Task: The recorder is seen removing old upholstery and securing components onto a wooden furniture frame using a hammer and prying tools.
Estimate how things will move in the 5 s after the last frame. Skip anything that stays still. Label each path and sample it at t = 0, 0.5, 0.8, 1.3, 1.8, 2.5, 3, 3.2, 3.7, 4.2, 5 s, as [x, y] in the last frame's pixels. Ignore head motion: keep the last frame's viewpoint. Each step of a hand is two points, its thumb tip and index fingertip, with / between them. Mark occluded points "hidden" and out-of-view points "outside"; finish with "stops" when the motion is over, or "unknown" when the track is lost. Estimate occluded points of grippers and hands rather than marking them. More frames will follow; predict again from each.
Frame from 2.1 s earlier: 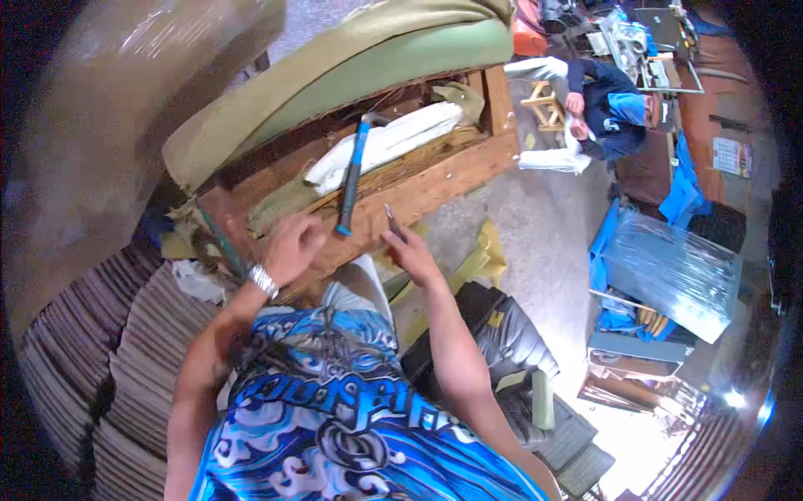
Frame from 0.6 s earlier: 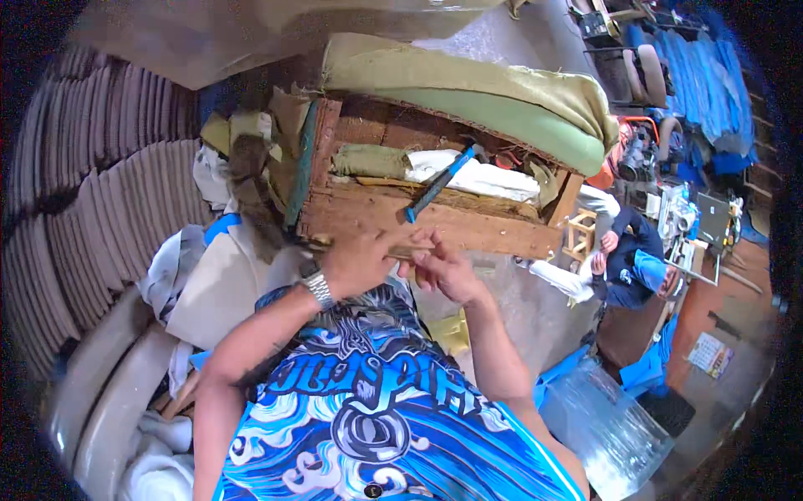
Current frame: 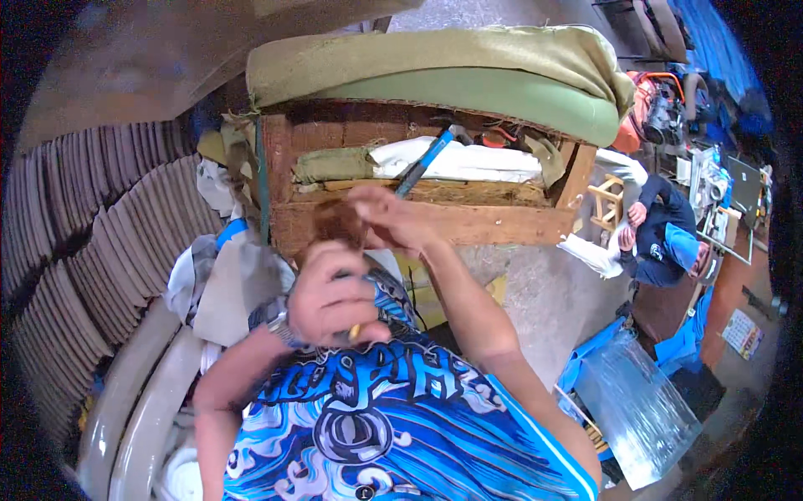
claw hammer with blue and black handle: [425, 160] [421, 165] [450, 188] [459, 219] [426, 234] [436, 234] [436, 236] [437, 236] [400, 237] [402, 240] [427, 248]
screwdriver with yellow and black handle: [350, 323] [366, 219] [365, 211] [364, 189] [384, 185] [388, 186] [385, 183] [384, 184] [376, 180] [385, 177] [394, 199]
left hand: [386, 334]/[375, 309] [388, 227]/[371, 220] [385, 220]/[367, 213] [387, 193]/[374, 188] [391, 193]/[387, 181] [398, 199]/[387, 189] [396, 195]/[389, 186] [394, 196]/[386, 188] [385, 190]/[380, 181] [385, 183]/[387, 177] [403, 207]/[392, 197]
right hand: [373, 204]/[367, 197] [421, 150]/[445, 148] [450, 152]/[446, 156] [466, 190]/[466, 193] [417, 202]/[416, 204] [444, 196]/[432, 208] [447, 197]/[433, 208] [451, 197]/[436, 209] [388, 194]/[391, 202] [399, 199]/[396, 215] [425, 210]/[418, 226]

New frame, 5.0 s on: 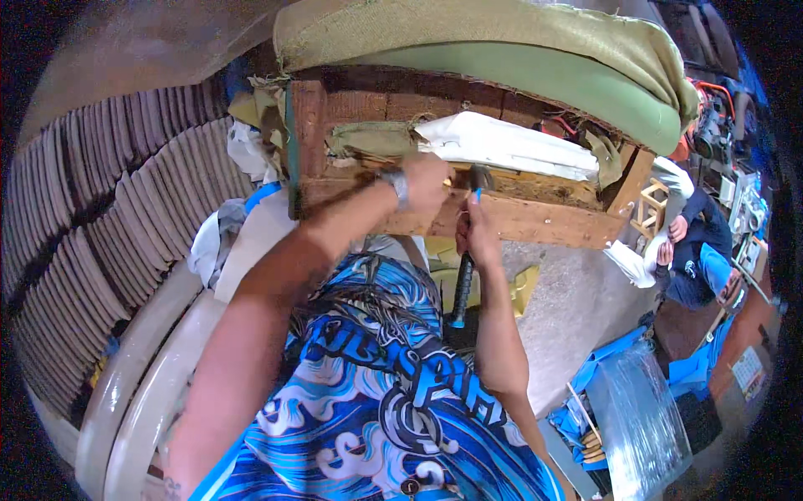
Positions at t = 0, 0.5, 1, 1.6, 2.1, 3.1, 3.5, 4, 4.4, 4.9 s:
claw hammer with blue and black handle: [470, 238] [474, 241] [475, 241] [449, 252] [483, 261] [455, 235] [480, 244] [491, 263] [492, 254] [478, 219]
screwdriver with yellow and black handle: [440, 180] [433, 179] [428, 182] [431, 180] [444, 171] [429, 169] [435, 156] [439, 168] [436, 166] [436, 159]
left hand: [450, 191]/[438, 178] [450, 184]/[431, 180] [449, 185]/[429, 182] [430, 188]/[430, 180] [448, 182]/[441, 173] [437, 177]/[434, 167] [442, 168]/[433, 163] [447, 179]/[445, 171] [442, 174]/[438, 168] [441, 165]/[435, 158]
right hand: [472, 197]/[463, 212] [479, 198]/[471, 213] [479, 201]/[472, 215] [451, 211]/[449, 214] [491, 224]/[480, 235] [456, 202]/[456, 201] [483, 201]/[470, 217] [504, 225]/[490, 235] [506, 214]/[491, 224] [476, 178]/[466, 186]

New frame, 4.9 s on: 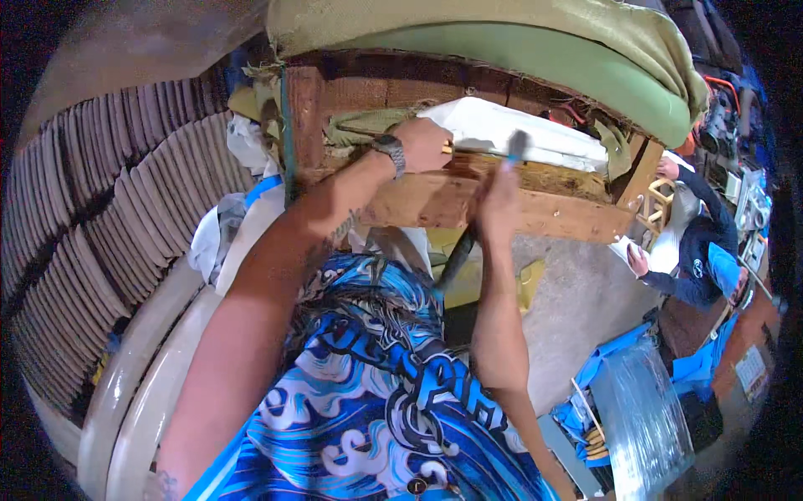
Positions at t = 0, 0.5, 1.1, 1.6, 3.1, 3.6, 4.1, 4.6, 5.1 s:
claw hammer with blue and black handle: [484, 210] [485, 232] [499, 247] [496, 242] [507, 245] [503, 243] [506, 245] [529, 233] [537, 245]
screwdriver with yellow and black handle: [439, 148] [442, 136] [447, 181] [450, 167] [473, 179] [481, 175] [487, 168] [495, 154] [490, 149]
left hand: [445, 154]/[439, 148] [460, 146]/[444, 133] [462, 188]/[447, 181] [472, 175]/[455, 170] [480, 186]/[473, 178] [495, 181]/[481, 176] [505, 176]/[491, 171] [496, 163]/[500, 154] [496, 167]/[486, 162]
right hand: [482, 168]/[471, 176] [491, 188]/[481, 203] [512, 205]/[498, 215] [507, 200]/[493, 208] [518, 205]/[503, 215] [514, 205]/[500, 214] [521, 207]/[507, 215] [529, 189]/[512, 207] [550, 201]/[535, 216]

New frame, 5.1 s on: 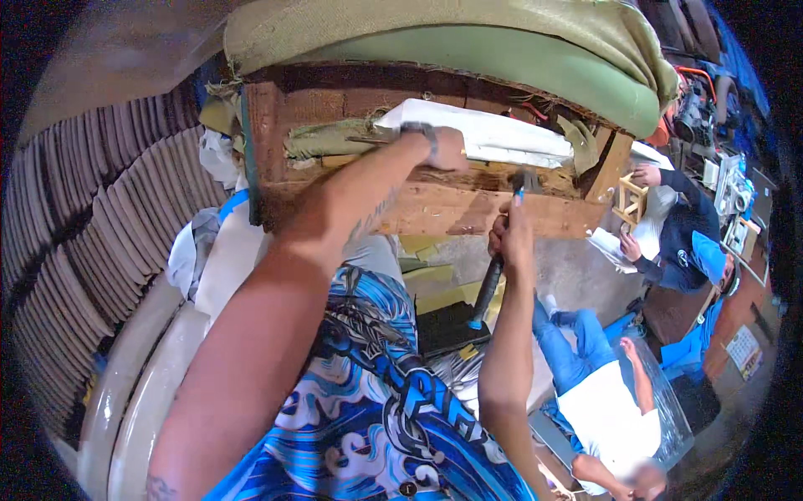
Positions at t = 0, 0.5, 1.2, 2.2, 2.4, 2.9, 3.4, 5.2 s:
claw hammer with blue and black handle: [503, 245] [518, 238] [488, 231] [480, 241] [480, 241] [487, 234] [518, 212] [490, 212]
screwdriver with yellow and black handle: [452, 152] [454, 160] [452, 150] [473, 170] [472, 173] [471, 149] [469, 140] [450, 147]
left hand: [458, 170]/[448, 165] [467, 165]/[458, 161] [453, 166]/[444, 160] [490, 185]/[482, 177] [492, 188]/[484, 180] [493, 161]/[487, 153] [486, 150]/[480, 142] [474, 161]/[457, 143]
right hand: [515, 201]/[500, 216] [535, 202]/[517, 206] [488, 183]/[478, 196] [489, 199]/[475, 202] [489, 197]/[475, 201] [504, 196]/[491, 204] [541, 172]/[522, 183] [510, 170]/[502, 178]

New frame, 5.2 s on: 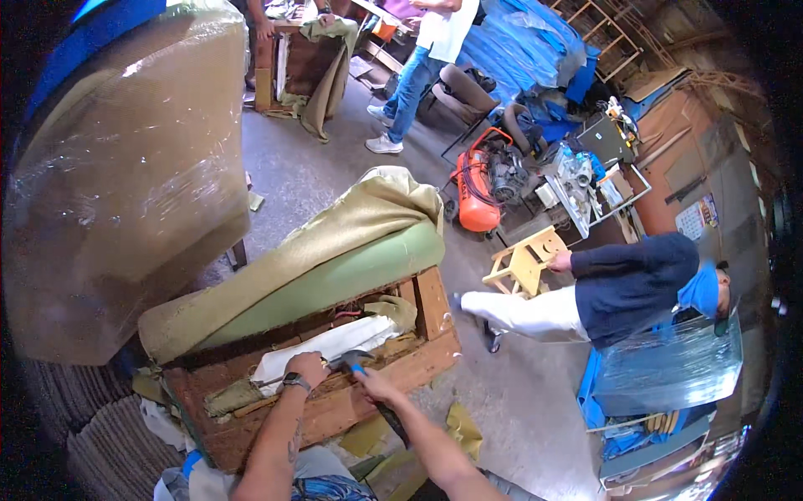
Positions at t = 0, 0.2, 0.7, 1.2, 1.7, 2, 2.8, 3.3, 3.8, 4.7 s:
claw hammer with blue and black handle: [375, 395] [362, 396] [379, 387] [373, 390] [374, 385] [365, 380] [377, 378] [319, 336] [304, 342] [304, 342]
screwdriver with yellow and black handle: [314, 369] [310, 369] [315, 391] [321, 414] [314, 363] [315, 365] [321, 376] [250, 444] [215, 461] [202, 473]
left hand: [334, 370]/[318, 363] [332, 370]/[317, 364] [329, 368]/[320, 362] [339, 415]/[334, 410] [339, 360]/[322, 359] [336, 366]/[318, 364] [336, 371]/[322, 377] [256, 434]/[255, 440] [218, 448]/[210, 450] [206, 466]/[199, 466]
right hand: [362, 361]/[363, 369] [359, 367]/[364, 370] [370, 362]/[369, 368] [380, 361]/[377, 370] [377, 355]/[375, 365] [357, 354]/[359, 365] [364, 353]/[367, 361] [314, 343]/[306, 331] [344, 318]/[356, 312] [342, 299]/[356, 305]

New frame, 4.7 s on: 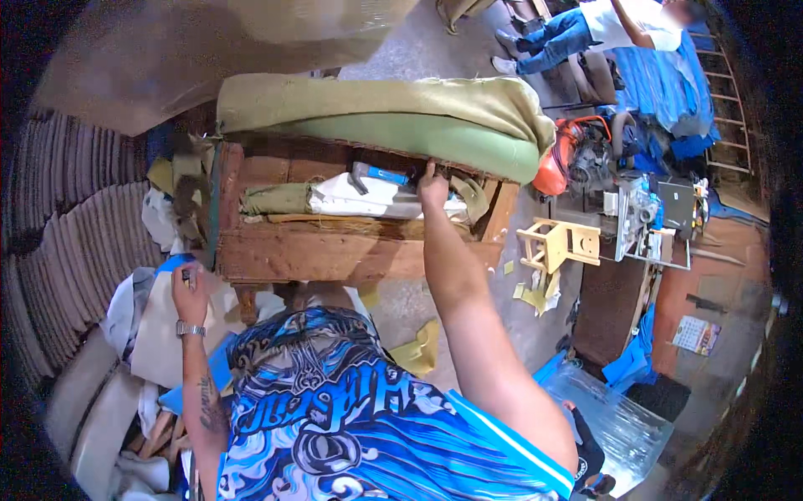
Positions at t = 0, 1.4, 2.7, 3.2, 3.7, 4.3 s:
screwdriver with yellow and black handle: [189, 277] [203, 245] [206, 239] stops
red-handled pliers: [433, 175] [330, 208] [329, 208] [338, 218] [324, 215] [310, 194]
left hand: [199, 270]/[190, 268] [207, 224]/[203, 233] stops
right hand: [425, 164]/[430, 177] [331, 212]/[332, 221] [325, 201]/[335, 220] [343, 223]/[347, 214] [321, 204]/[327, 213] [309, 196]/[327, 199]

